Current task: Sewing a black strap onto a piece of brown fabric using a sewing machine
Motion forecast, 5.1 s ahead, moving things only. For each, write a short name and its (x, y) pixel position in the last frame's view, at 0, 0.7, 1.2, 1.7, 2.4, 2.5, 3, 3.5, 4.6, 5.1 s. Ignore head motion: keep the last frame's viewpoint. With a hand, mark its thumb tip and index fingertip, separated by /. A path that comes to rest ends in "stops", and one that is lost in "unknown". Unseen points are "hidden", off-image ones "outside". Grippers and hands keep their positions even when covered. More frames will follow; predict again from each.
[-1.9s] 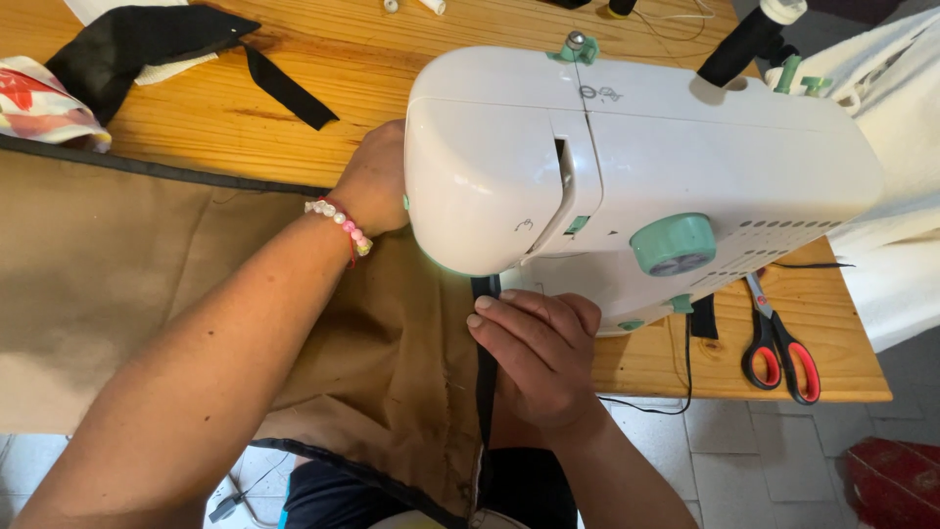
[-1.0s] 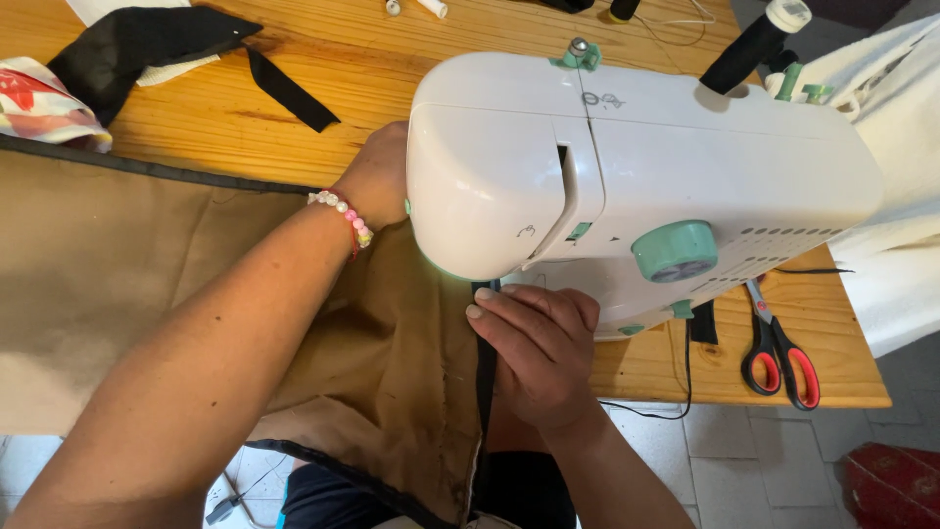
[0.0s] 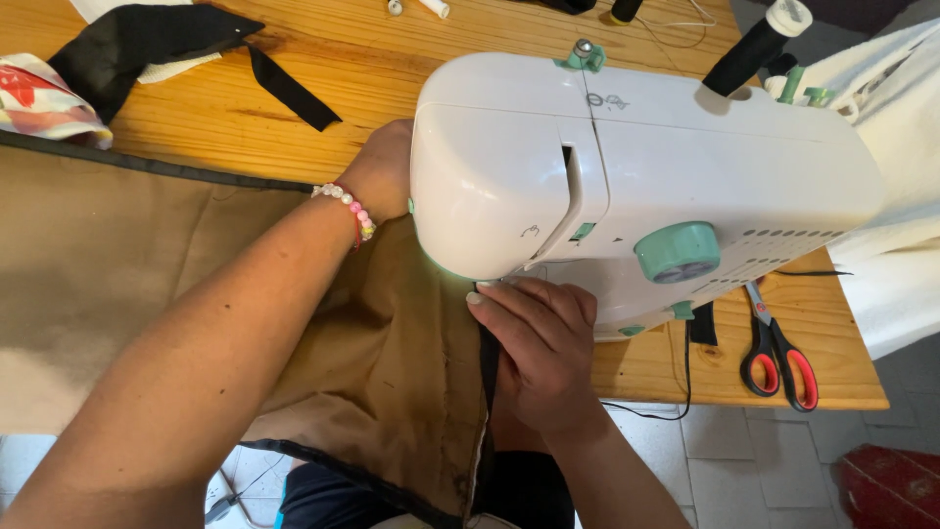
brown fabric piece with black trim: (250, 294) (235, 318) (214, 317) (216, 316) (249, 319) (257, 317) (263, 313) (254, 314) (226, 312) (241, 305)
black strap: (489, 360) (487, 367) (483, 364) (482, 365) (488, 348) (486, 352) (488, 356) (489, 348) (474, 378) (477, 371)
left hand: (445, 146)/(445, 147) (364, 285)/(354, 221) (338, 287)/(331, 254) (337, 287)/(334, 260) (435, 467)/(466, 432) (438, 468)/(473, 440) (449, 431)/(457, 412) (486, 380)/(476, 384) (460, 381)/(457, 407) (426, 196)/(440, 204)
right hand: (502, 311)/(466, 299) (507, 333)/(477, 304) (501, 338)/(472, 302) (504, 338)/(472, 302) (499, 436)/(504, 375) (480, 451)/(482, 407) (478, 457)/(479, 455) (472, 468)/(463, 480) (474, 332)/(461, 337) (476, 347)/(453, 341)

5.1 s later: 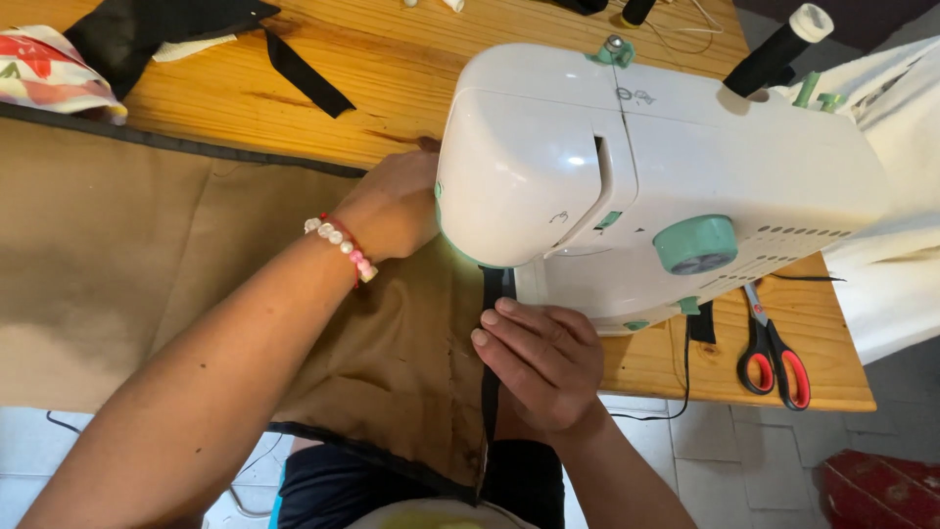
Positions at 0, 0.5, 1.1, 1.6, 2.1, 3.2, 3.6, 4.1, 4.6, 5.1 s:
black strap: (491, 364) (497, 359) (503, 359) (503, 355) (507, 353) (509, 352) stops
left hand: (440, 191)/(452, 200) (457, 188)/(447, 198) (457, 186)/(445, 199) (458, 184)/(443, 197) (455, 180)/(443, 191) (449, 171)/(434, 180) (446, 172)/(430, 178) (443, 170)/(425, 176) (440, 169)/(421, 174) (436, 170)/(414, 170)
right hand: (489, 341)/(467, 334) (496, 329)/(470, 329) (500, 330)/(473, 327) (503, 326)/(474, 321) (507, 325)/(478, 311) (516, 314)/(486, 299) (521, 310)/(486, 291) (516, 316)/(482, 285) (520, 309)/(486, 282) (517, 316)/(494, 288)

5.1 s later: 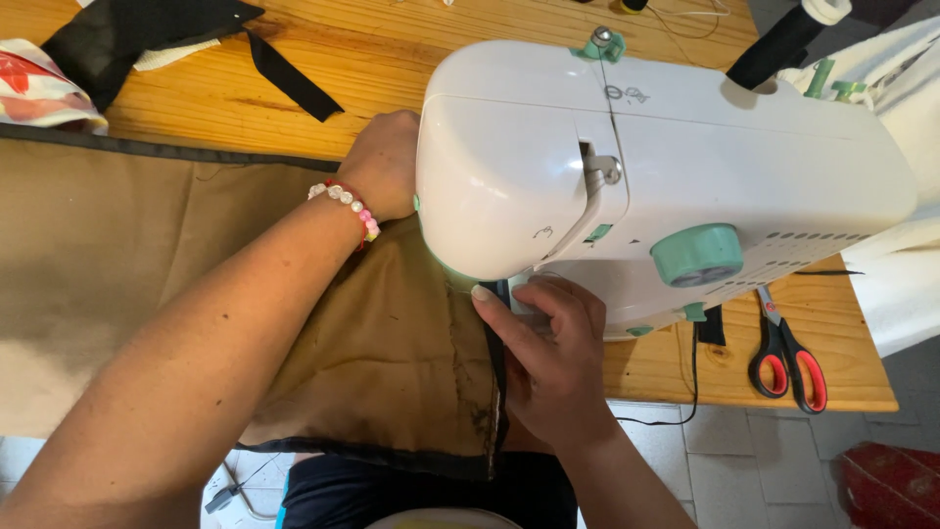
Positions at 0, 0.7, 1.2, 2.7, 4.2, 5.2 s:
brown fabric piece with black trim: (250, 294) (249, 295) (242, 312) (263, 323) (259, 334) (259, 334)
left hand: (427, 171)/(403, 172) (424, 170)/(411, 171) (435, 382)/(444, 322) (492, 437)/(518, 410) (478, 475)/(482, 467) (496, 484)/(481, 484)
right hand: (510, 323)/(483, 295) (521, 324)/(482, 292) (533, 408)/(532, 365) (519, 439)/(513, 451) (516, 441)/(516, 459) (515, 447)/(510, 458)

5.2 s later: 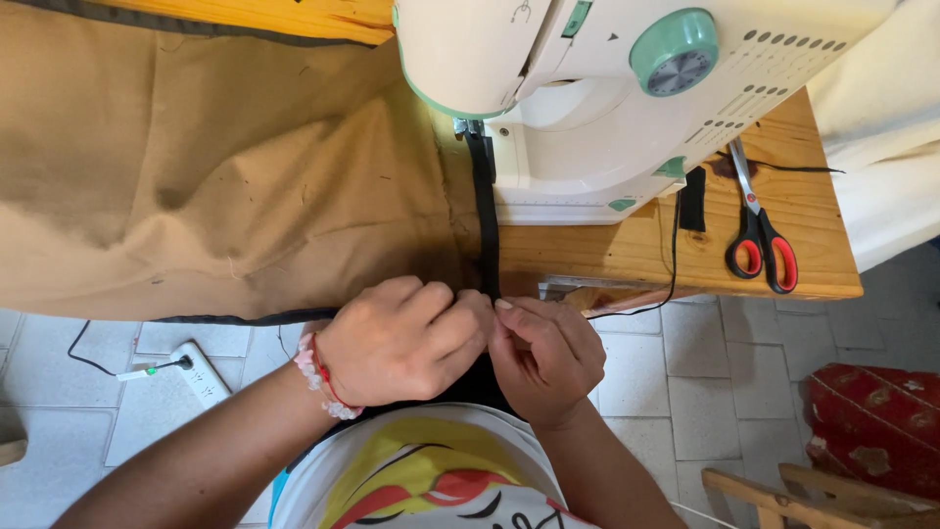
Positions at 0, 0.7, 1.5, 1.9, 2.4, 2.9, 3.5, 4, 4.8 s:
brown fabric piece with black trim: (247, 176) (242, 179) (224, 177) (226, 176) (221, 173) (219, 166) (214, 164) stops
left hand: (484, 322)/(470, 326) (485, 299)/(483, 309) (450, 179)/(478, 178) (461, 171)/(484, 180) (476, 170)/(461, 191) (470, 180)/(452, 196) (451, 170)/(472, 169) (464, 171)/(441, 185) (451, 186)/(461, 185)
right hand: (502, 303)/(497, 312) (497, 301)/(491, 317) (498, 302)/(507, 313) (495, 305)/(504, 313) (493, 305)/(498, 315) (480, 306)/(487, 317) (478, 305)/(487, 316) (484, 302)/(496, 314) (472, 307)/(481, 313)

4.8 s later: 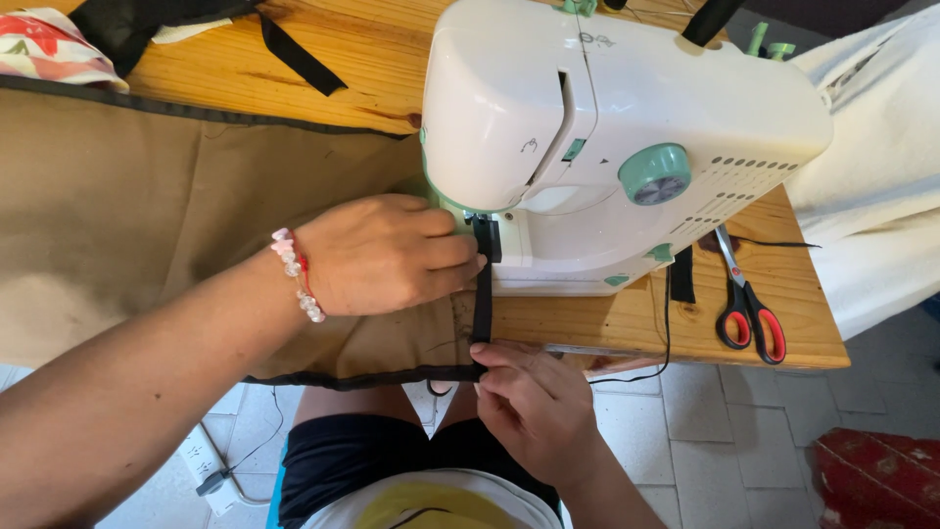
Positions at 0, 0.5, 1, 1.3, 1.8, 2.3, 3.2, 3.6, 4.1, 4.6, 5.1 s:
black strap: (483, 297) (476, 294) (476, 293) (478, 294) (479, 291) (480, 289) (479, 286) (479, 283) stops
left hand: (463, 266)/(472, 264) (407, 158)/(434, 151) (417, 169)/(414, 174) (424, 170)/(418, 175) (419, 169)/(417, 171) (422, 167)/(413, 166) (426, 162)/(418, 161) (426, 161)/(417, 157) (424, 159)/(418, 156) (430, 154)/(421, 153) (429, 150)/(427, 155)
right hand: (480, 379)/(489, 385) (475, 377)/(482, 386) (477, 374)/(483, 383) (480, 371)/(486, 382) (482, 367)/(490, 376) (482, 365)/(491, 374) (480, 355)/(487, 361) (478, 350)/(488, 356) (478, 348)/(486, 352) (477, 345)/(487, 349) (477, 338)/(487, 342)

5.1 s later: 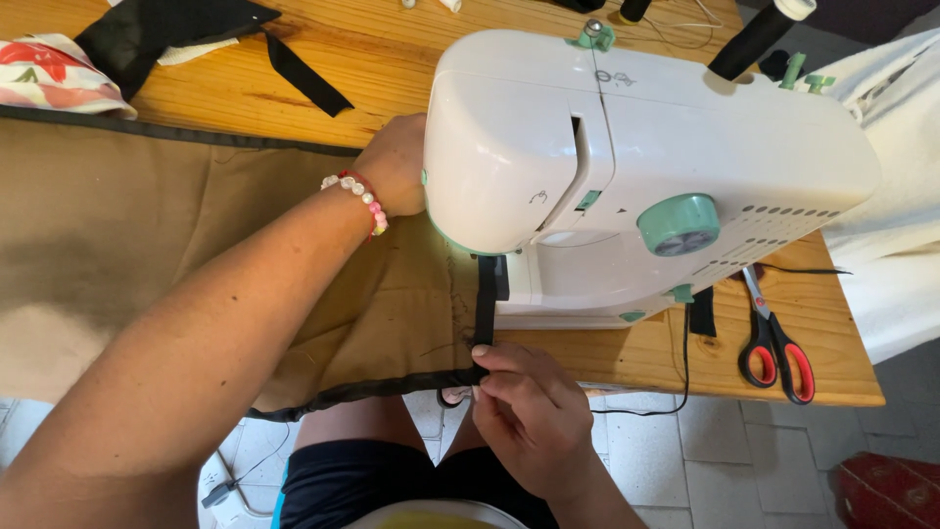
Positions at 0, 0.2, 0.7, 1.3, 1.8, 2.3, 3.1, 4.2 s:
left hand: (436, 173)/(433, 178) (435, 172)/(433, 176) (435, 166)/(436, 170) (435, 160)/(439, 166) (432, 155)/(438, 161) (429, 150)/(437, 155) (465, 286)/(485, 285) (489, 303)/(460, 310)
right hand: (481, 381)/(491, 387) (482, 380)/(492, 385) (484, 372)/(495, 377) (486, 367)/(497, 370) (488, 361)/(496, 368) (488, 356)/(495, 359) (494, 354)/(500, 355) (494, 346)/(499, 355)

